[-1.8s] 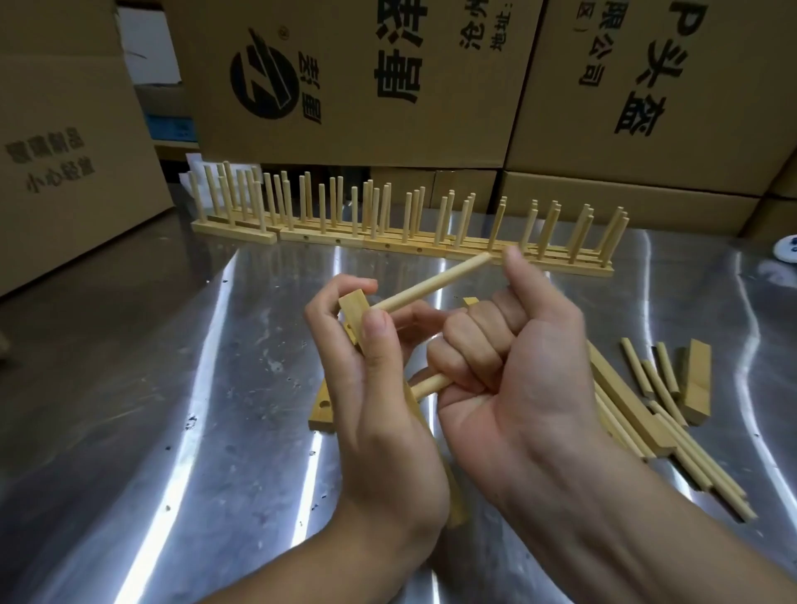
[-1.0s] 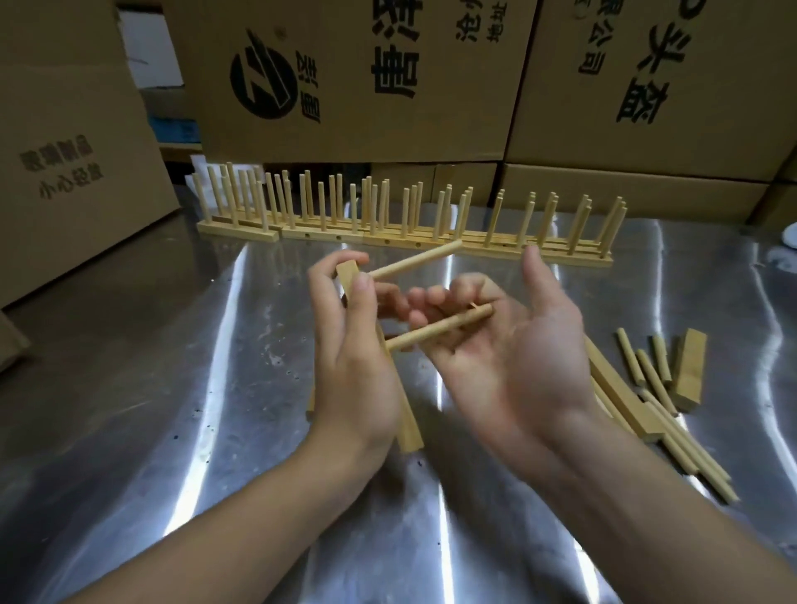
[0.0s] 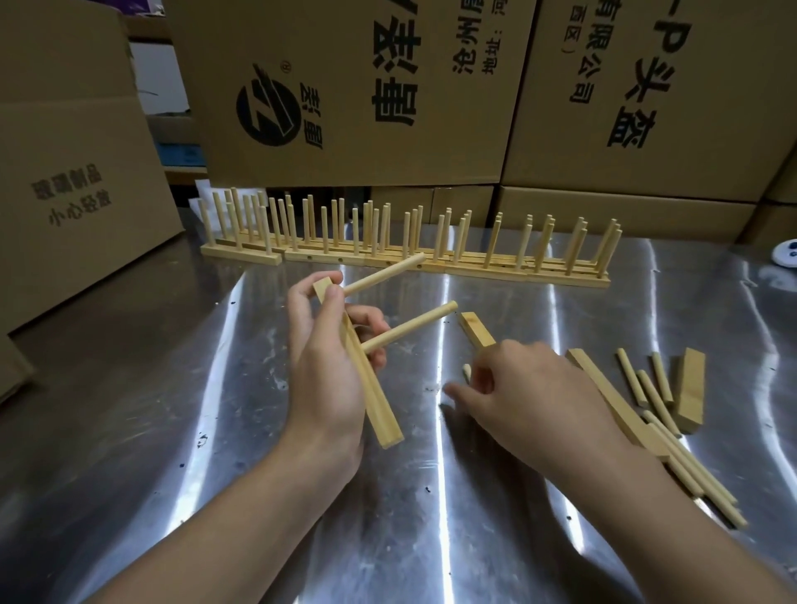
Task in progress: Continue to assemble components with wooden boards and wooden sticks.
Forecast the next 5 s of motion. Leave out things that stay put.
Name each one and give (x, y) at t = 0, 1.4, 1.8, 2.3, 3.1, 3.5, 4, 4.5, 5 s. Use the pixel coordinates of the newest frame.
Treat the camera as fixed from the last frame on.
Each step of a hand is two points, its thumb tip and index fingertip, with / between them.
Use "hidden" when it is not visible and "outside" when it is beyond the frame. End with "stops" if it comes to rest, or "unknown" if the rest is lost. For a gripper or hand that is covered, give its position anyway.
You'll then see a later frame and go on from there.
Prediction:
wooden three-hole board with a peg fitted: (361, 366) (354, 368) (356, 371) (359, 374) (376, 396) (386, 388) (354, 358) (368, 315) (416, 315)
round wooden stick: (408, 326) (396, 312) (406, 317) (400, 314) (426, 351) (430, 338) (403, 312) (405, 264) (431, 258)
round wooden stick: (470, 374) (418, 360) (419, 363) (424, 367) (420, 439) (433, 426) (447, 373) (466, 303) (495, 271)
left hand: (330, 286)/(349, 273) (347, 298)/(372, 294) (356, 296)/(380, 295) (344, 306)/(362, 301) (343, 315)/(361, 312) (343, 314)/(359, 312) (314, 279)/(330, 265) (315, 261)/(326, 246) (372, 311)/(367, 279)
right hand: (448, 380)/(492, 394) (400, 368)/(387, 367) (402, 375)/(391, 377) (511, 277)/(423, 327) (436, 346)/(502, 379) (439, 334)/(504, 369) (549, 286)/(444, 329) (393, 370)/(396, 338) (452, 335)/(445, 325)

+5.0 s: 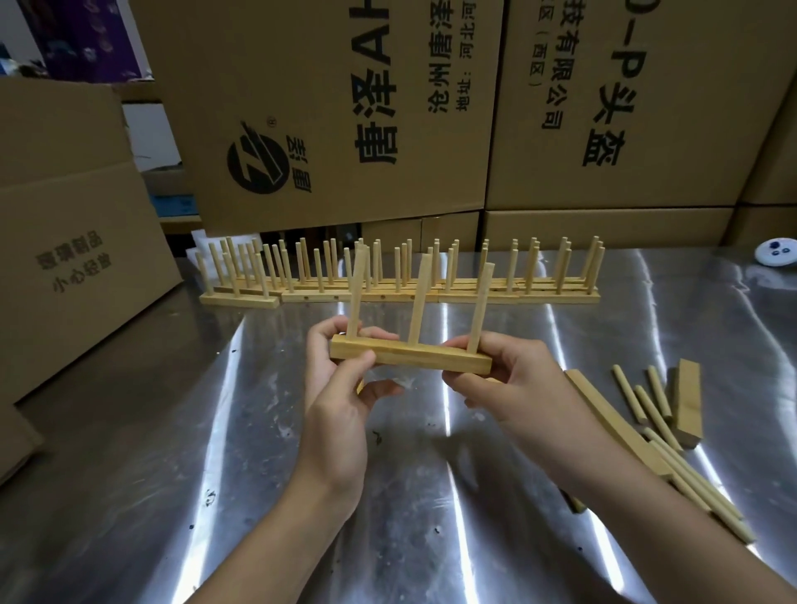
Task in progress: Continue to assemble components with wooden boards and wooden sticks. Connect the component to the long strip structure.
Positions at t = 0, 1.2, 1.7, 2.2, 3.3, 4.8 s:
wooden three-hole board with a peg fitted: (410, 355) (420, 363) (371, 332) (330, 307) (318, 304) (312, 305)
round wooden stick: (420, 299) (424, 310) (366, 281) (323, 279) (315, 277) (306, 278)
round wooden stick: (481, 308) (483, 317) (418, 280) (358, 277) (347, 278) (337, 280)
left hand: (367, 355)/(360, 324) (377, 360)/(380, 337) (334, 330)/(317, 297) (292, 348)/(263, 321) (307, 340)/(281, 315) (302, 344)/(302, 326)
right hand: (447, 370)/(438, 362) (457, 391)/(482, 271) (422, 336)/(419, 321) (365, 308)/(367, 299) (352, 305)/(355, 297) (397, 305)/(399, 298)

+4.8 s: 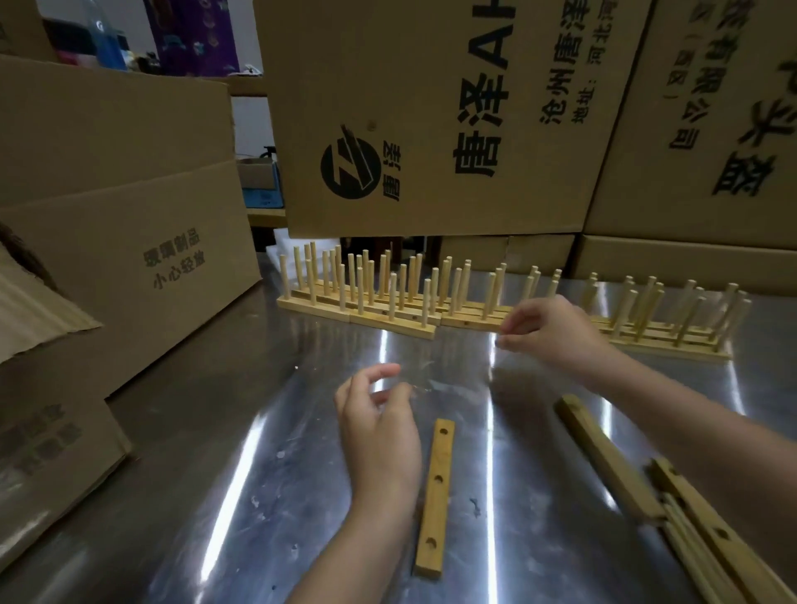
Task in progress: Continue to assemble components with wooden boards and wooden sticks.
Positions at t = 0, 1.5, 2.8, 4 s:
wooden three-hole board: (609, 458) (556, 441) (509, 458) (534, 467)
round wooden stick: (689, 560) hidden (621, 567) (592, 412)
left hand: (400, 381)/(404, 363) (535, 426)/(555, 427) (492, 409)/(531, 426) (575, 452)/(567, 428)
right hand: (497, 342)/(501, 334) (542, 483)/(547, 459) (620, 557)/(681, 585) (628, 467)/(628, 440)

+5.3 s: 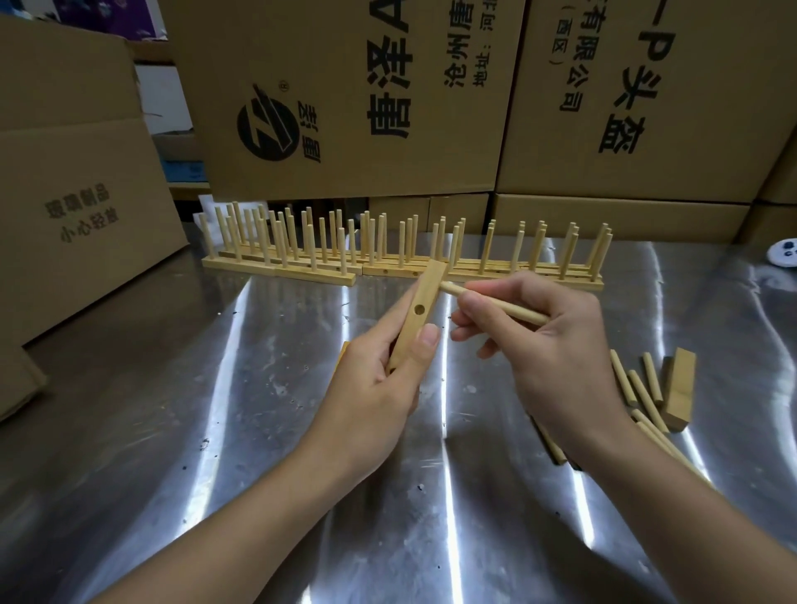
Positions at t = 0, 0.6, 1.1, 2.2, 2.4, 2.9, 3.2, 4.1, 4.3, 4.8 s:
wooden three-hole board: (415, 319) (410, 339) (417, 344) (405, 334) (392, 330) (402, 340) (415, 357) (414, 345) (423, 348) (434, 349)
round wooden stick: (494, 304) (476, 328) (486, 327) (444, 309) (430, 306) (437, 325) (449, 346) (445, 328) (459, 331) (476, 334)
left hand: (435, 320)/(434, 269) (438, 372)/(440, 275) (453, 396)/(435, 263) (421, 362)/(422, 263) (419, 363)/(406, 259) (432, 380)/(428, 270) (425, 402)/(450, 293) (431, 389)/(442, 280) (440, 398)/(456, 282) (464, 392)/(461, 279)
right hand: (470, 299)/(465, 295) (454, 319)/(452, 317) (452, 316)/(445, 310) (464, 302)/(455, 324) (433, 313)/(441, 323) (424, 334)/(443, 348) (461, 375)/(458, 382) (442, 330)/(473, 375) (454, 329)/(504, 374) (478, 343)/(511, 370)

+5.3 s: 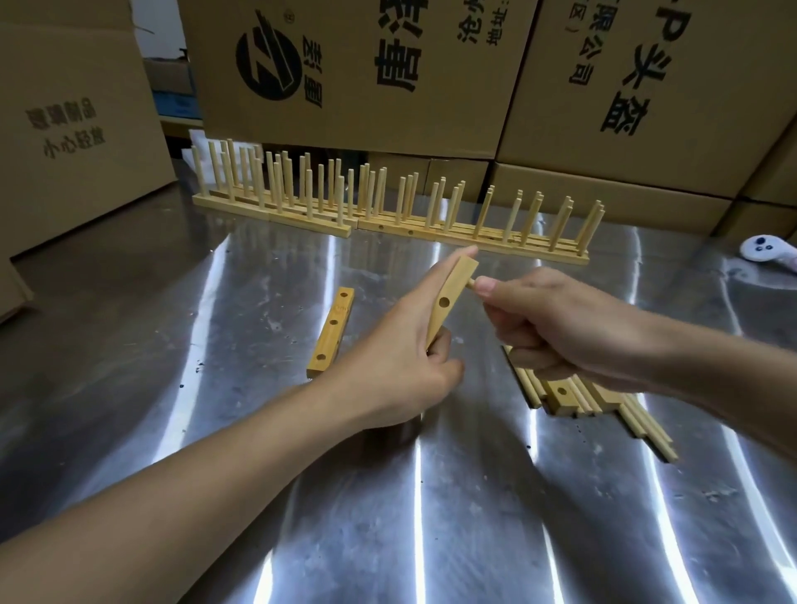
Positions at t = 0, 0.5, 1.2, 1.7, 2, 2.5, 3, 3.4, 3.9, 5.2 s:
wooden three-hole board: (443, 304) (431, 308) (444, 288) (454, 294) (456, 303) (450, 310) (452, 284) (424, 296) (431, 300) (454, 304)
round wooden stick: (474, 284) (459, 292) (486, 279) (494, 285) (500, 301) (476, 295) (477, 283) (481, 272) (499, 302) (516, 327)
left hand: (462, 355)/(481, 241) (440, 351)/(454, 244) (443, 354)/(482, 229) (460, 364)/(493, 239) (466, 361)/(497, 255) (443, 276)/(476, 317) (453, 270)/(465, 312) (420, 257)/(441, 301) (425, 273)/(441, 317) (449, 288)/(453, 335)
right hand: (477, 278)/(532, 317) (450, 334)/(462, 321) (453, 323)/(504, 326) (457, 314)/(505, 339) (456, 325)/(501, 350) (487, 284)/(473, 334) (480, 261)/(516, 314) (496, 244)/(484, 272) (607, 185)/(470, 221) (608, 203)/(469, 242)

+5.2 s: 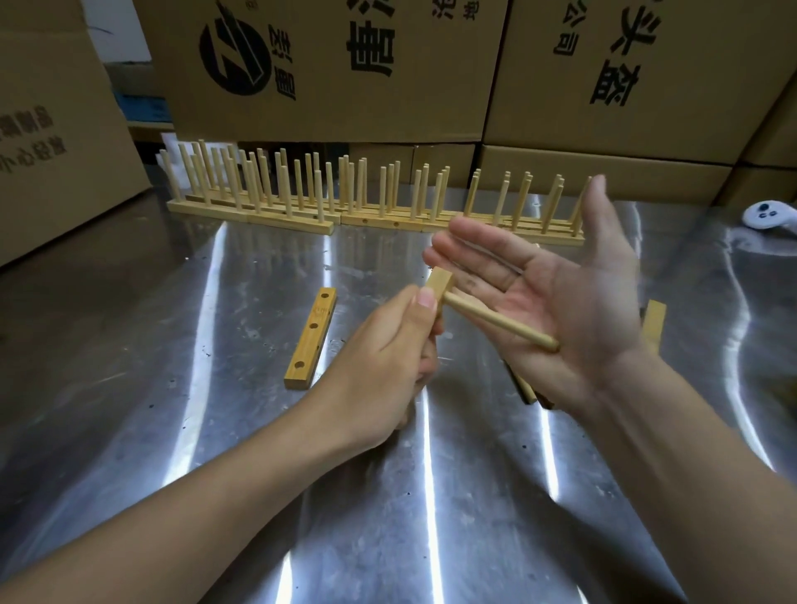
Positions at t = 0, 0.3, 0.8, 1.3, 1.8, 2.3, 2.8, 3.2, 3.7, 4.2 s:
wooden three-hole board: (433, 299) (440, 309) (433, 343) (369, 332) (358, 330) (359, 330) (361, 333) (362, 331) (368, 338) (370, 338)
round wooden stick: (501, 320) (504, 333) (505, 313) (376, 224) (377, 227) (375, 224) (383, 224) (395, 228) (431, 261) (438, 277)
round wooden stick: (521, 384) (521, 384) (521, 384) (521, 384) (466, 356) (434, 325) (424, 336) (436, 321) (432, 331) (428, 334)
left hand: (427, 283)/(435, 332) (436, 298)/(431, 350) (434, 287)/(444, 336) (375, 268)/(401, 294) (361, 273)/(386, 294) (418, 279)/(422, 282) (422, 288)/(420, 291) (388, 255)/(420, 291) (370, 264)/(422, 294) (367, 262)/(403, 304)
right hand: (593, 178)/(445, 232) (610, 187)/(462, 251) (602, 185)/(466, 234) (488, 317)/(510, 343) (449, 324)/(464, 351) (449, 297)/(425, 316) (436, 307)/(416, 326) (434, 303)/(426, 322) (412, 331)/(414, 350) (407, 327)/(414, 332)

